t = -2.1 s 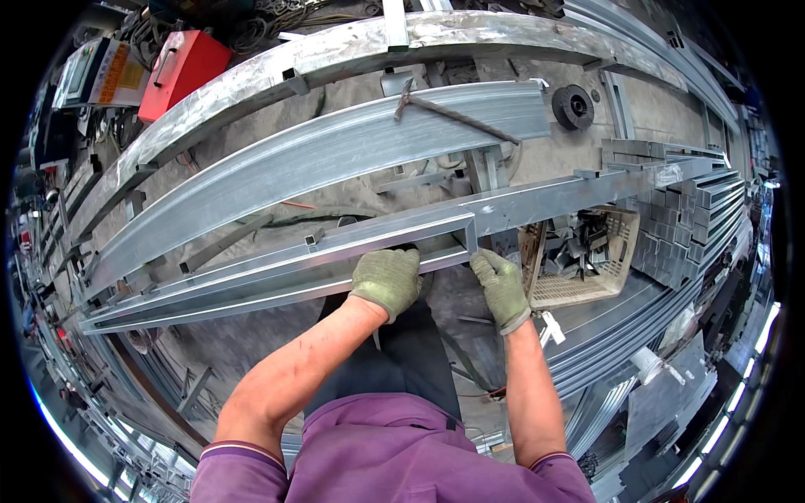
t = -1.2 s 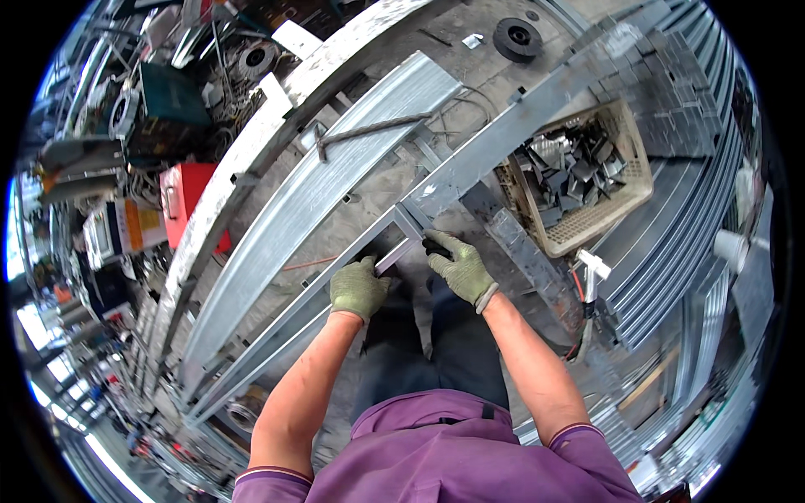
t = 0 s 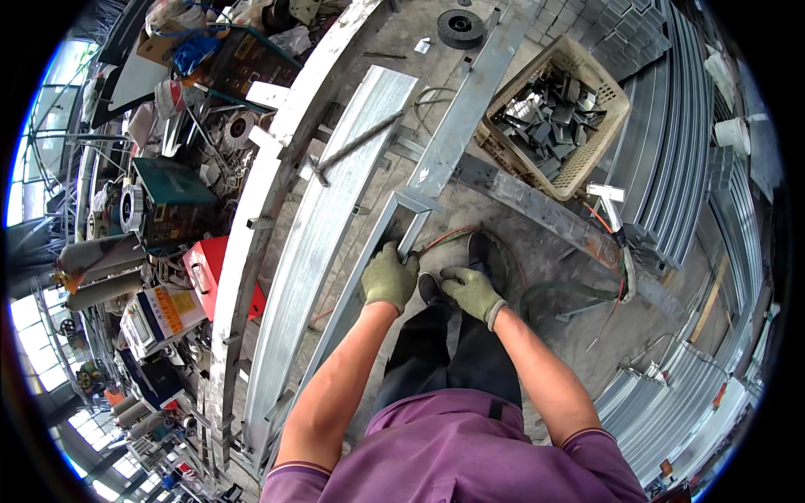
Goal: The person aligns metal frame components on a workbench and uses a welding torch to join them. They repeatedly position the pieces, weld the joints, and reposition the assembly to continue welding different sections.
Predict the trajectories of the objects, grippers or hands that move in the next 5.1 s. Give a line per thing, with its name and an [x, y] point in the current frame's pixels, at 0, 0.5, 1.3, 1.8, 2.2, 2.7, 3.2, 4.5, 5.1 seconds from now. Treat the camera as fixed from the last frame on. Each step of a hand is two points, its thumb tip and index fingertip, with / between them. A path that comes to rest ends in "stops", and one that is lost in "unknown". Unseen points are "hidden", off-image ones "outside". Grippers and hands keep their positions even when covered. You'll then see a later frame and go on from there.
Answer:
long narrow rectangular metal frame: [350, 308] [357, 299] [361, 296] [358, 299] [354, 310] [347, 317] [347, 309] [353, 309] [352, 303]
left hand: [413, 254]/[395, 253] [382, 259]/[369, 245] [381, 257]/[374, 247] [380, 255]/[372, 247] [388, 258]/[376, 244] [388, 307]/[349, 262] [386, 301]/[353, 261] [362, 291]/[357, 273] [362, 288]/[344, 264]
right hand: [443, 283]/[441, 277] [427, 221]/[432, 196] [450, 240]/[448, 220] [444, 249]/[446, 230] [442, 265]/[439, 267] [406, 267]/[393, 261] [403, 265]/[396, 274] [396, 278]/[403, 285] [398, 283]/[401, 283]

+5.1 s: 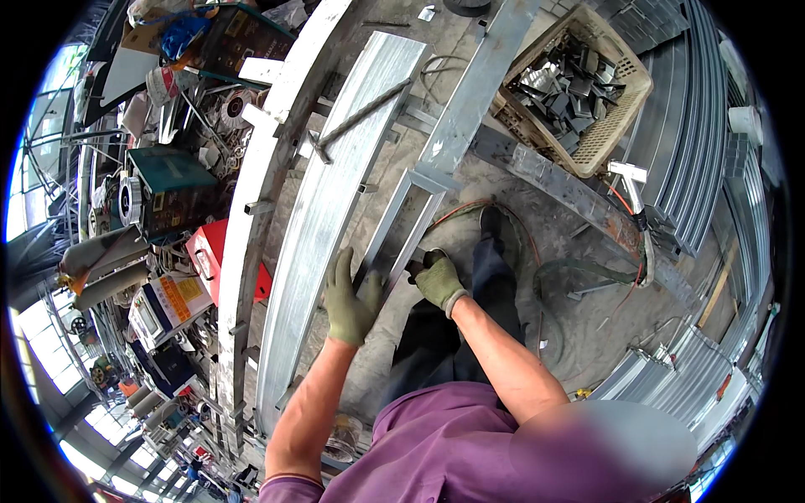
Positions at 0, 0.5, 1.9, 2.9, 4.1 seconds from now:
long narrow rectangular metal frame: [361, 292] [360, 296] [335, 345] [348, 341] [350, 333]
T-shaped rebar hammer: [361, 113] [361, 113] [361, 113] [368, 116] [553, 214]
left hand: [371, 275]/[350, 249] [397, 285]/[388, 272] [413, 274]/[399, 262] [400, 316]/[387, 316] [388, 305]/[376, 308]
right hand: [409, 264]/[412, 264] [407, 262]/[406, 262] [441, 263]/[440, 264] [365, 128]/[361, 122] [526, 225]/[537, 226]

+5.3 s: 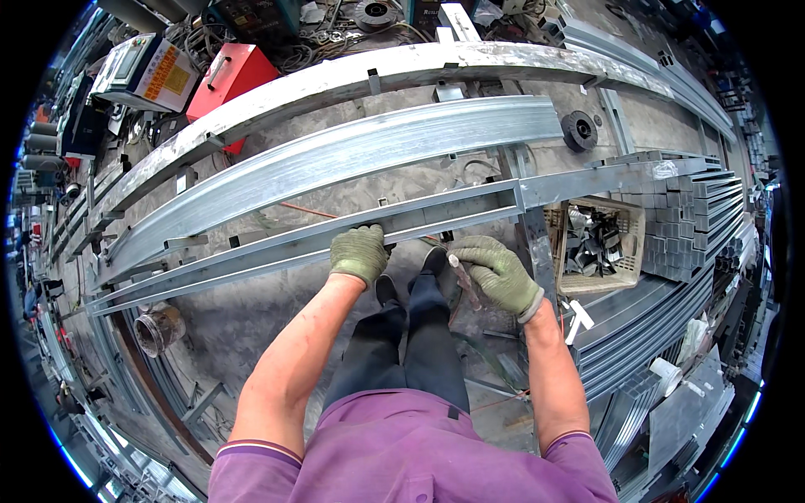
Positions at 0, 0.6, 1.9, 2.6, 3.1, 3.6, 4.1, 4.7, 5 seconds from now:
long narrow rectangular metal frame: [308, 246] [306, 249] [325, 242] [354, 237] [354, 237] [354, 237] [354, 237] [304, 250] [311, 251]
T-shaped rebar hammer: [463, 277] [465, 256] [477, 257] [472, 271] [455, 285] [467, 293] [500, 260] [468, 249] [470, 251]
silver welding torch with hose: [577, 322] [577, 322] [577, 322] [577, 322] [563, 334] [563, 336] [577, 323] stops
left hand: [390, 246]/[374, 240] [391, 247]/[376, 241] [371, 256]/[358, 244] [453, 301]/[448, 253] [457, 298]/[461, 263] [464, 281]/[468, 270] [470, 287]/[478, 253] [380, 230]/[359, 204] [380, 242]/[372, 217]
right hand: [472, 267]/[457, 256] [478, 259]/[466, 266] [456, 265]/[460, 273] [498, 289]/[504, 265] [552, 346]/[556, 353] [552, 351]/[558, 356] [500, 275]/[503, 253] [487, 258]/[485, 268] [479, 267]/[468, 265]

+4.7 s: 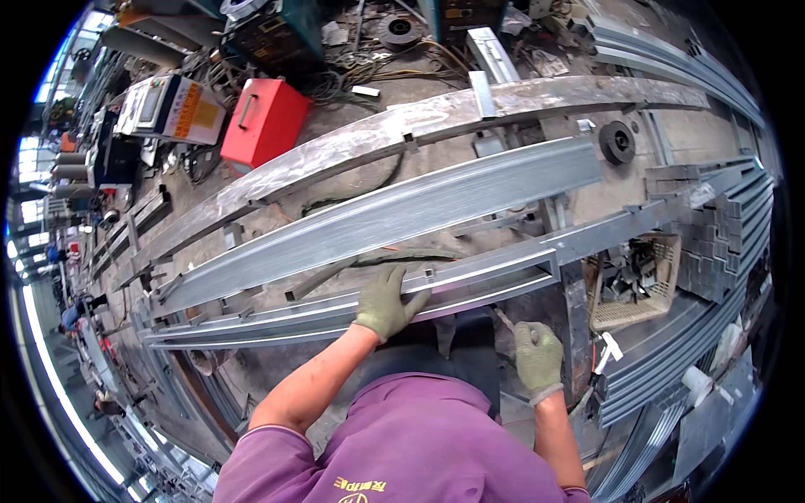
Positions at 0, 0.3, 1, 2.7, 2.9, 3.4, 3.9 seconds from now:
long narrow rectangular metal frame: [358, 314] [365, 311] [375, 300] [377, 291] [378, 287] [380, 282] [386, 283]
T-shaped rebar hammer: [506, 321] [506, 321] [499, 324] [500, 326] [504, 324] [497, 318] [527, 339]
left hand: [427, 297]/[407, 269] [428, 304]/[420, 275] [402, 290]/[396, 278] [392, 286]/[387, 274] [394, 286]/[388, 273] [395, 286]/[389, 270] [395, 288]/[393, 268]
right hand: [522, 327]/[520, 332] [515, 332]/[505, 328] [497, 336]/[492, 330] [493, 342]/[490, 340] [494, 342]/[491, 341] [491, 329]/[489, 329] [526, 368]/[519, 365]

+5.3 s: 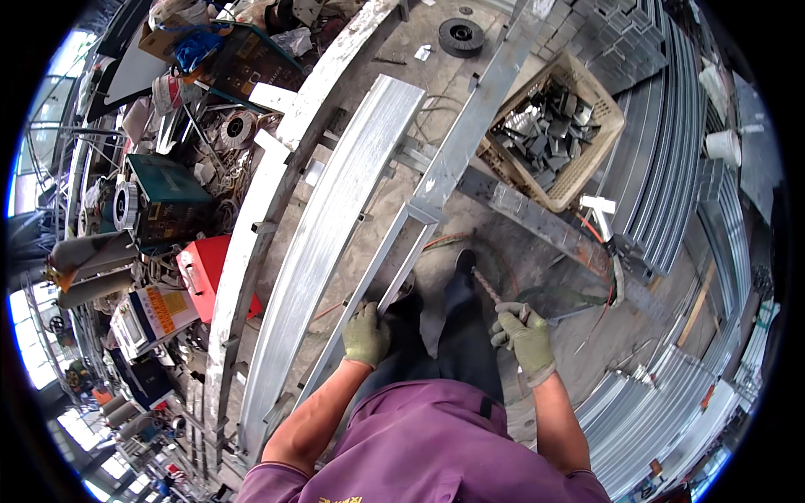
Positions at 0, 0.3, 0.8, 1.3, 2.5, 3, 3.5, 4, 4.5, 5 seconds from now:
long narrow rectangular metal frame: [352, 321] [352, 334] [358, 337] [360, 346] [357, 335] [353, 327] [362, 312] [366, 297] [364, 300] [356, 320]
T-shaped rebar hammer: [487, 287] [506, 244] [461, 120] [375, 142] [366, 148] stops
left hand: [382, 319]/[376, 305] [392, 316]/[382, 302] [403, 317]/[390, 304] [408, 317]/[394, 303] [402, 319]/[390, 303] [397, 316]/[384, 297] [417, 230]/[403, 204] [413, 233]/[405, 207] [417, 231]/[409, 207] [415, 253]/[403, 224]
right hand: [501, 316]/[500, 310] [510, 270]/[509, 251] [443, 179]/[449, 152] [349, 191]/[357, 170] [426, 247]/[444, 216] [420, 244]/[439, 216] [419, 240]/[437, 211] [419, 246]/[435, 218] [425, 245]/[435, 218] [431, 242]/[441, 217]

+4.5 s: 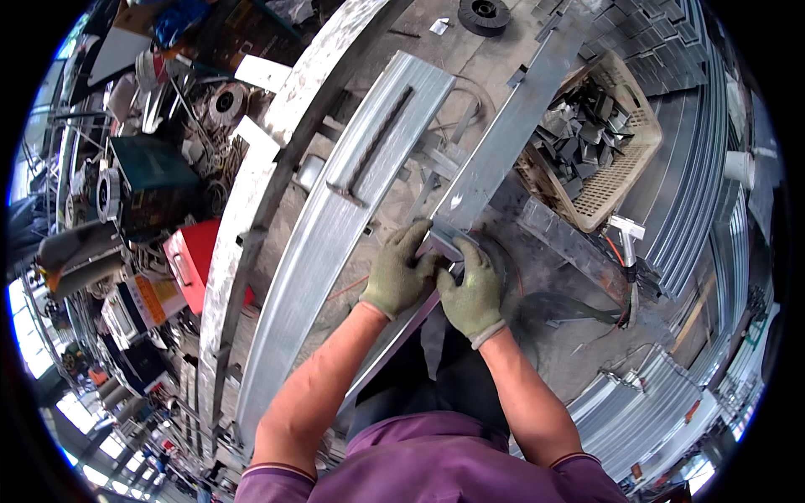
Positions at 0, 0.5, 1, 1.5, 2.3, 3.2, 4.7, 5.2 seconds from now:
long narrow rectangular metal frame: [371, 333] [360, 348] [360, 361] [361, 347] [361, 346] [362, 344] [378, 351] [366, 347]
silver welding torch with hose: [626, 239] [626, 239] [626, 239] [626, 239] [626, 239] [626, 239] [619, 237] [667, 324]
left hand: [435, 255]/[427, 224] [434, 287]/[422, 255] [441, 315]/[423, 283] [434, 256]/[421, 229] [432, 266]/[424, 235] [446, 282]/[454, 243] [427, 290]/[429, 255] [444, 281]/[440, 243]
right hand: [443, 271]/[458, 240] [451, 267]/[464, 237] [448, 265]/[463, 236] [455, 252]/[459, 233] [464, 250]/[455, 234] [466, 247]/[457, 233] [611, 250]/[619, 250] [641, 326]/[645, 319]

